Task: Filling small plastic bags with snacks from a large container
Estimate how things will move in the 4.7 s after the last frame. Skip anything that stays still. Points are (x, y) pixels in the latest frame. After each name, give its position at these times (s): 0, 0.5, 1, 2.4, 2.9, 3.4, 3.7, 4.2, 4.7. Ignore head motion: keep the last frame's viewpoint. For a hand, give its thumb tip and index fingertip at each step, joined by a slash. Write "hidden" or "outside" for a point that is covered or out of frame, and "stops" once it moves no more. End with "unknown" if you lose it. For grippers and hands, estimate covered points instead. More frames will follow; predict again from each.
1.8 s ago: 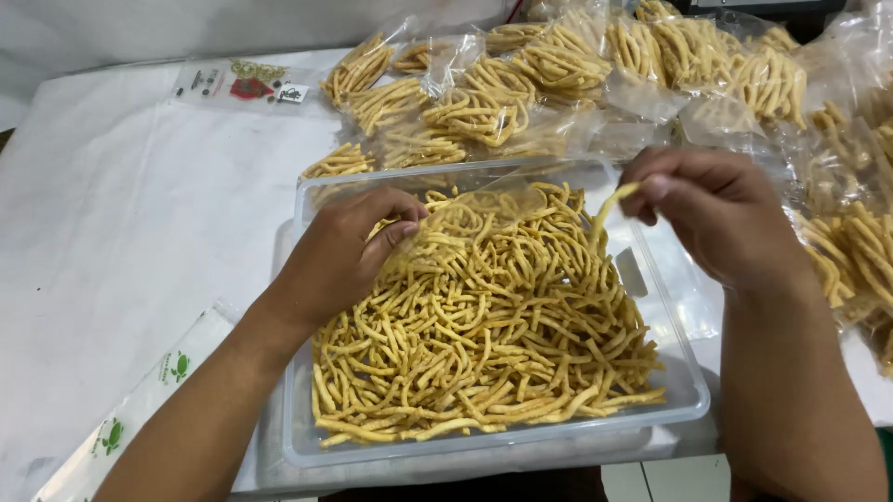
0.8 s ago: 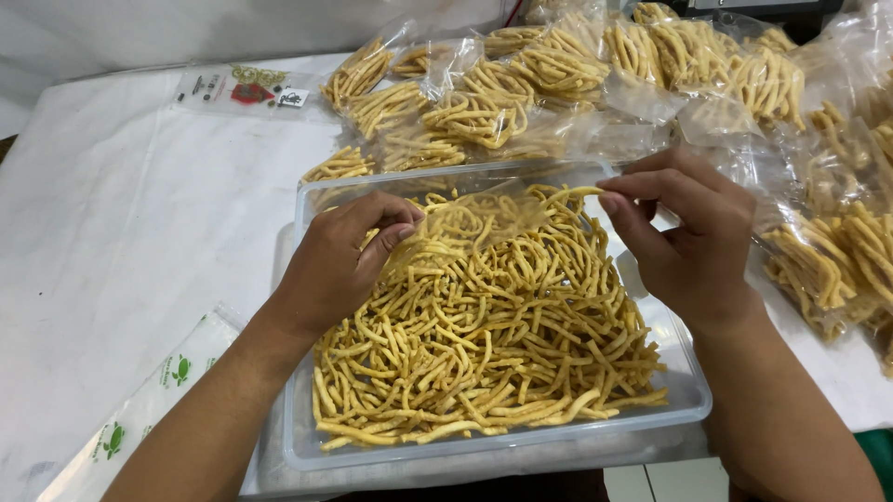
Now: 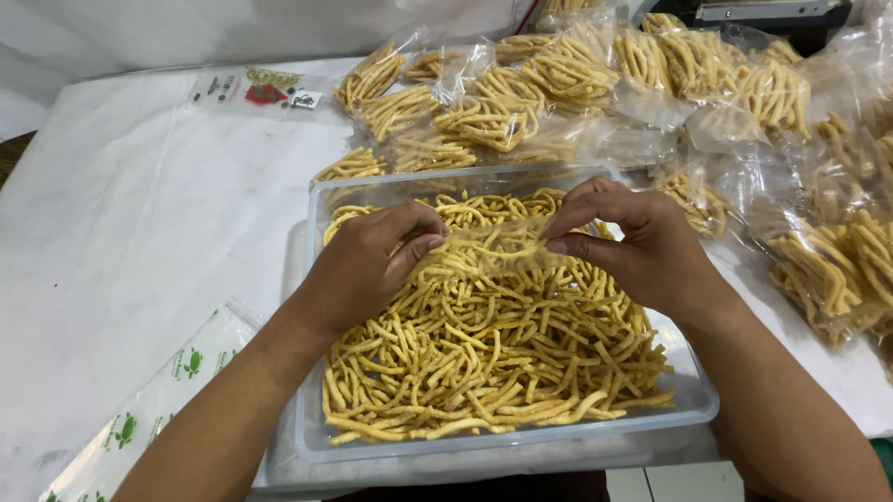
small clear plastic bag: (488, 247) (438, 224) (433, 223) (402, 194) (451, 206) (442, 211) (454, 211) (445, 216) (403, 215)
curved yellow snack stick: (511, 255) (446, 220) (424, 224) hidden hidden hidden hidden hidden hidden
long yellow snack stick: hidden hidden hidden hidden hidden (486, 291) (633, 139) (461, 203) (396, 214)
left hand: (441, 240)/(441, 237) (411, 207)/(417, 211) (406, 201)/(410, 210) (390, 192)/(391, 198) (421, 238)/(421, 229) (424, 240)/(423, 222) (424, 246)/(427, 223) (425, 251)/(427, 225) (419, 248)/(425, 218)
right hand: (550, 246)/(547, 236) (474, 217)/(463, 208) (444, 212)/(444, 200) (460, 179)/(469, 196) (548, 139)/(575, 135) (525, 278)/(513, 272) (690, 150)/(705, 142) (509, 195)/(501, 171) (414, 192)/(409, 190)

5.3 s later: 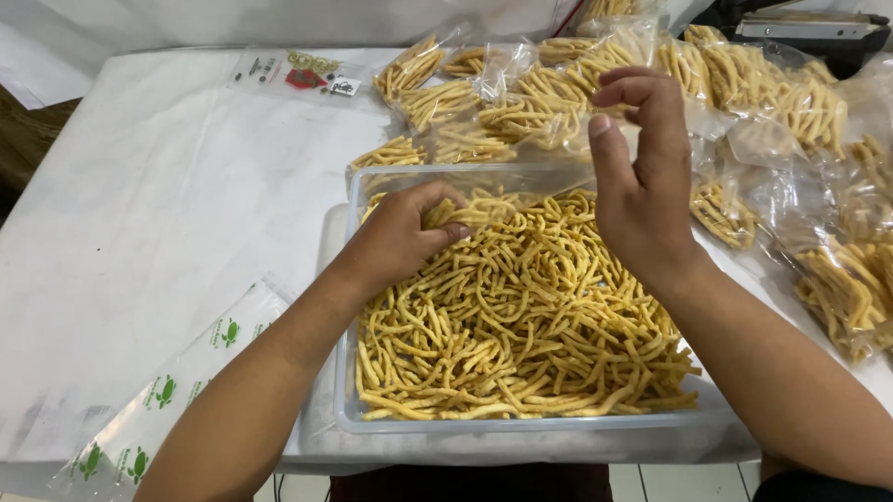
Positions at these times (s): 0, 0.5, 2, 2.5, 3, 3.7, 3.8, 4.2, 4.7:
small clear plastic bag: (500, 198) (467, 192) (485, 208) (500, 209) (514, 220) (518, 228) (523, 224) (486, 220) (458, 215)
curved yellow snack stick: hidden hidden hidden hidden (642, 190) (571, 223) (557, 218) hidden hidden
left hand: (461, 241)/(463, 217) (456, 191)/(449, 190) (454, 260)/(461, 214) (468, 259)/(468, 215) (462, 254)/(472, 228) (465, 262)/(478, 227) (464, 263)/(477, 226) (466, 255)/(472, 220) (473, 242)/(469, 216)
right hand: (604, 115)/(598, 107) (568, 133)/(532, 178) (518, 229)/(516, 227) (598, 294)/(598, 297) (681, 203)/(696, 200) (605, 218)/(610, 208) (596, 208)/(602, 197) (504, 189)/(511, 179) (482, 201)/(460, 213)

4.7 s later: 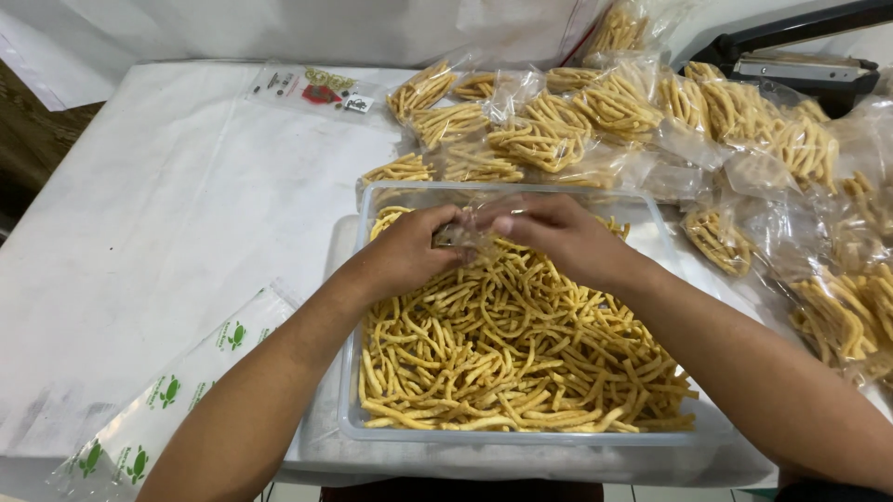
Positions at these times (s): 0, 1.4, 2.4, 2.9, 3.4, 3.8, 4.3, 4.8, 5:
small clear plastic bag: (466, 230) (512, 231) (493, 235) (470, 235) (498, 223) (500, 233) (500, 231) (516, 232) (528, 239)
yellow snack stick: hidden hidden hidden hidden hidden hidden hidden (712, 208) (640, 230)
left hand: (479, 257)/(476, 232) (479, 259)/(472, 254) (478, 264)/(479, 245) (471, 259)/(473, 242) (477, 262)/(477, 240) (466, 271)/(466, 234) (464, 269)/(472, 235) (476, 266)/(483, 231) (477, 269)/(486, 234)
right hand: (491, 217)/(468, 228) (693, 238)/(682, 240) (527, 204)/(533, 197) (502, 177)/(455, 213) (614, 220)/(614, 214) (601, 288)/(592, 280) (611, 302)/(597, 296) (750, 217)/(751, 213) (676, 239)/(674, 227)

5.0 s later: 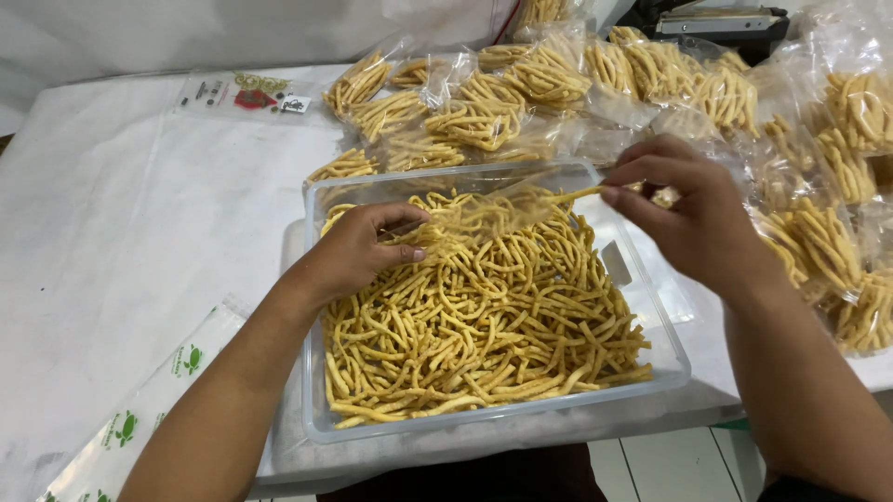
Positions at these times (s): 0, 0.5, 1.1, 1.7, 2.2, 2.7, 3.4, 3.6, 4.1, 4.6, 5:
small clear plastic bag: (472, 219) (443, 218) (440, 218) (442, 218) (446, 214) (455, 216) (435, 225) (427, 221) (406, 220) (400, 224) (435, 201)
long yellow snack stick: hidden hidden hidden hidden hidden (581, 163) (435, 227) hidden hidden hidden hidden
right hand: (606, 200)/(602, 188) (458, 209)/(457, 203) (484, 198)/(480, 203) (549, 260)/(553, 255) (566, 229)/(553, 222) (596, 159)/(618, 113) (460, 201)/(458, 180) (446, 192)/(452, 177) (437, 201)/(412, 185) (404, 246)/(396, 240) (486, 165)/(492, 166)

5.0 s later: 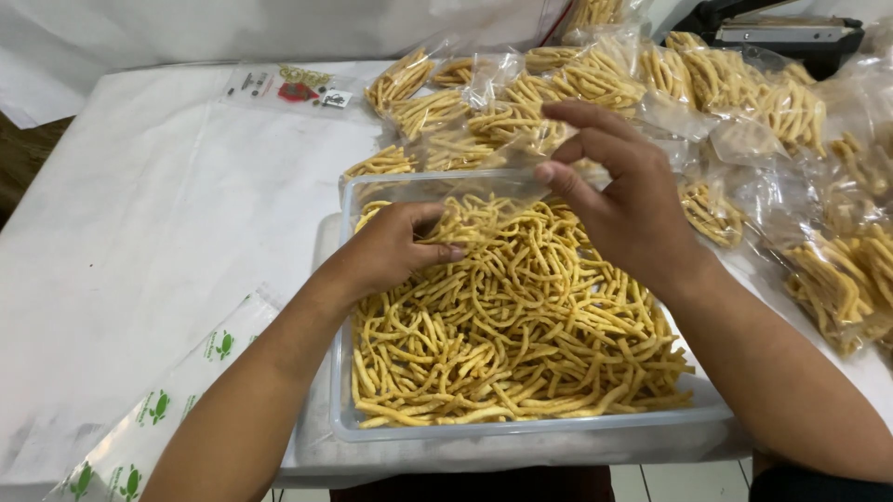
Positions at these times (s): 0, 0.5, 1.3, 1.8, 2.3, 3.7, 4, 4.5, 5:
small clear plastic bag: (477, 204) (466, 209) (474, 210) (481, 214) (495, 224) (494, 237) (482, 226) (474, 224) (440, 234)
hook-shaped yellow snack stick: hidden hidden hidden (576, 222) (669, 130) (557, 227) (519, 212) hidden hidden
left hand: (467, 255)/(467, 238) (445, 253)/(455, 222) (446, 241)/(450, 207) (447, 245)/(451, 205) (456, 259)/(466, 222) (463, 259)/(468, 221) (458, 258)/(464, 220) (451, 250)/(457, 218) (463, 258)/(467, 218)
right hand: (539, 171)/(545, 172) (617, 257)/(622, 258) (609, 269)/(578, 230) (596, 236)/(583, 220) (649, 165)/(651, 143) (558, 241)/(551, 245) (527, 212)/(517, 211) (486, 198)/(485, 211) (459, 224)/(463, 243)

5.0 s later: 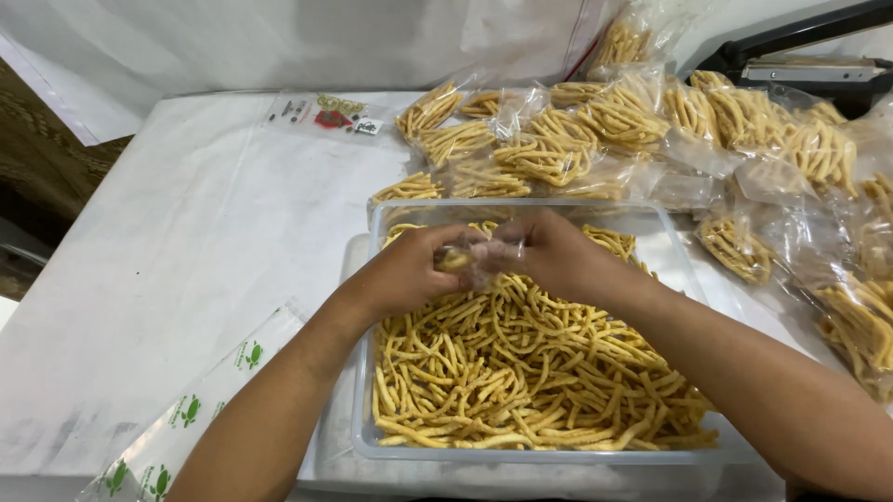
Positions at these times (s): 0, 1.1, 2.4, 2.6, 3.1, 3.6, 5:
small clear plastic bag: (463, 259) (428, 199) (491, 214) (488, 214) (477, 226) (444, 248) (471, 209)
wavy yellow snack stick: hidden hidden (604, 134) (526, 182) (483, 218) hidden hidden
left hand: (484, 283)/(489, 245) (437, 195)/(439, 204) (450, 275)/(469, 226) (452, 272)/(466, 225) (457, 270)/(471, 226) (465, 273)/(474, 235) (448, 271)/(452, 220)
right hand: (481, 251)/(485, 269) (546, 257)/(528, 251) (642, 129)/(644, 140) (574, 172)/(579, 169) (514, 211)/(519, 200) (484, 246)/(438, 248) (524, 223)/(518, 217)

